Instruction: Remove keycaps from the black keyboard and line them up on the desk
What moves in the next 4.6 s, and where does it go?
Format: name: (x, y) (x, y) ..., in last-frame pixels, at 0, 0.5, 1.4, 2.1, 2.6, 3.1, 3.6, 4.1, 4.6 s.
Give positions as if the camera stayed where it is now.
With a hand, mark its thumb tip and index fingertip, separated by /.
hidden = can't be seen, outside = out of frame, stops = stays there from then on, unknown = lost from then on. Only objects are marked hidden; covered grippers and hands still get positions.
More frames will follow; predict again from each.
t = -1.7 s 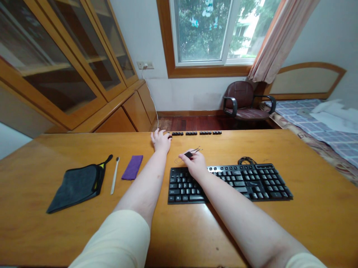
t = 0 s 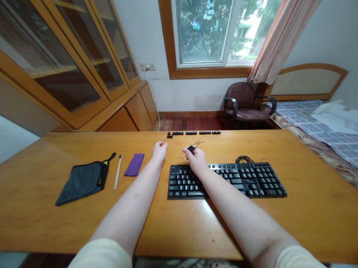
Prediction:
black wire keycap puller: (191, 150) (188, 149) (180, 164) (181, 166) (183, 163) (184, 163) (196, 150) (192, 153) (191, 154)
left hand: (167, 144)/(166, 142) (179, 163)/(180, 160) (187, 182)/(186, 168) (187, 178)/(188, 165) (188, 179)/(185, 159) unknown
right hand: (184, 148)/(182, 152) (183, 150)/(186, 154) (175, 169)/(176, 172) (175, 174)/(177, 173) (174, 167)/(177, 169) (173, 165)/(180, 170) (187, 146)/(191, 155) (181, 151)/(184, 157) (179, 153)/(182, 159)

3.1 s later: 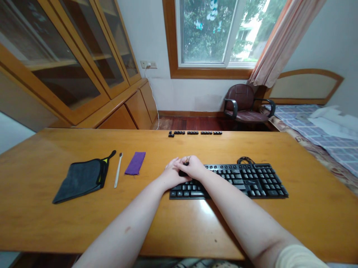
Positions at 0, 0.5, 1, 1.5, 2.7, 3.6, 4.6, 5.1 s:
black wire keycap puller: (186, 162) (199, 150) (195, 153) (194, 153) stops
black keycap: hidden (187, 160) (182, 160) (181, 159) (172, 157) (181, 145) (176, 136) (176, 136)
right hand: (176, 164)/(182, 170) (190, 146)/(194, 155) (184, 151)/(187, 157) (182, 153)/(185, 159) stops

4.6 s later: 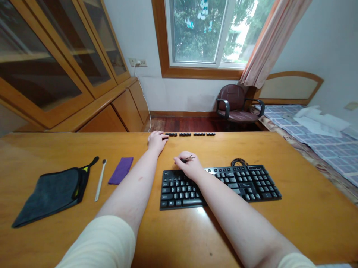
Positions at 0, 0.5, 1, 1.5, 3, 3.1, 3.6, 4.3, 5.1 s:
left hand: (167, 139)/(168, 137) (164, 139)/(164, 135) (163, 139)/(162, 136) (163, 140)/(159, 135) (167, 140)/(168, 137) (166, 140)/(169, 137) (169, 142)/(170, 140) (169, 140)/(169, 138) (168, 140)/(168, 137)

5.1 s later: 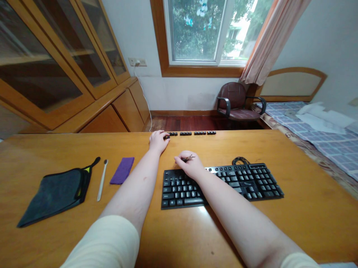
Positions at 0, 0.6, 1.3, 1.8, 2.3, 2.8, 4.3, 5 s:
black wire keycap puller: (185, 159) (184, 159) (185, 159) (185, 159) (185, 159) (184, 155) (184, 161) (182, 170)
left hand: (169, 139)/(169, 136) (168, 139)/(169, 136) (168, 138)/(168, 136) (168, 138)/(168, 136) (165, 136)/(164, 131) (155, 141)/(155, 134) (187, 185)/(182, 167) (187, 186)/(184, 168)
right hand: (175, 158)/(177, 164) (175, 158)/(177, 165) (176, 158)/(177, 165) (175, 158)/(177, 165) (175, 158)/(177, 165) (175, 156)/(178, 157) (178, 163)/(181, 168) (175, 177)/(176, 179)

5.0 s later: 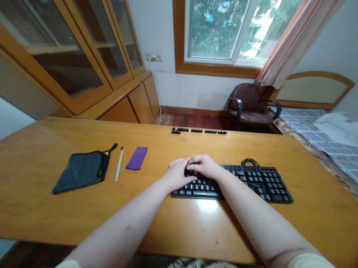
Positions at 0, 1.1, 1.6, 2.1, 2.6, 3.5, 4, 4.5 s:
black wire keycap puller: (193, 163) (205, 150) (201, 152) (200, 156) (201, 158) (200, 155) (199, 155) (198, 157)
black keycap: hidden (193, 160) (189, 162) (189, 162) (188, 163) (186, 158) stops
left hand: (196, 178)/(194, 162) (195, 174)/(193, 161) (191, 165)/(191, 159) (190, 165)/(192, 159) (190, 166)/(193, 160) (187, 162)/(188, 156) (188, 161)/(188, 155) (184, 155)/(185, 154)
right hand: (187, 168)/(187, 171) (200, 150)/(200, 155) (194, 154)/(194, 160) (194, 157)/(194, 161) (194, 160)/(193, 163) (193, 155)/(190, 158) (192, 155)/(187, 158) (192, 158)/(186, 159)

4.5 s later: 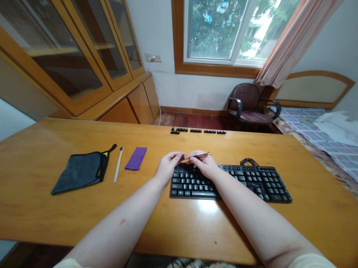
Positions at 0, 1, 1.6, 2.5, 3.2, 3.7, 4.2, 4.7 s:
black keycap: (182, 157) (183, 134) stops
left hand: (183, 156)/(184, 154) (183, 134)/(185, 129) (184, 137)/(184, 133) (175, 134)/(179, 131) (176, 134)/(180, 131) (175, 133)/(179, 131) (177, 133)/(179, 131) (179, 132)/(179, 130)

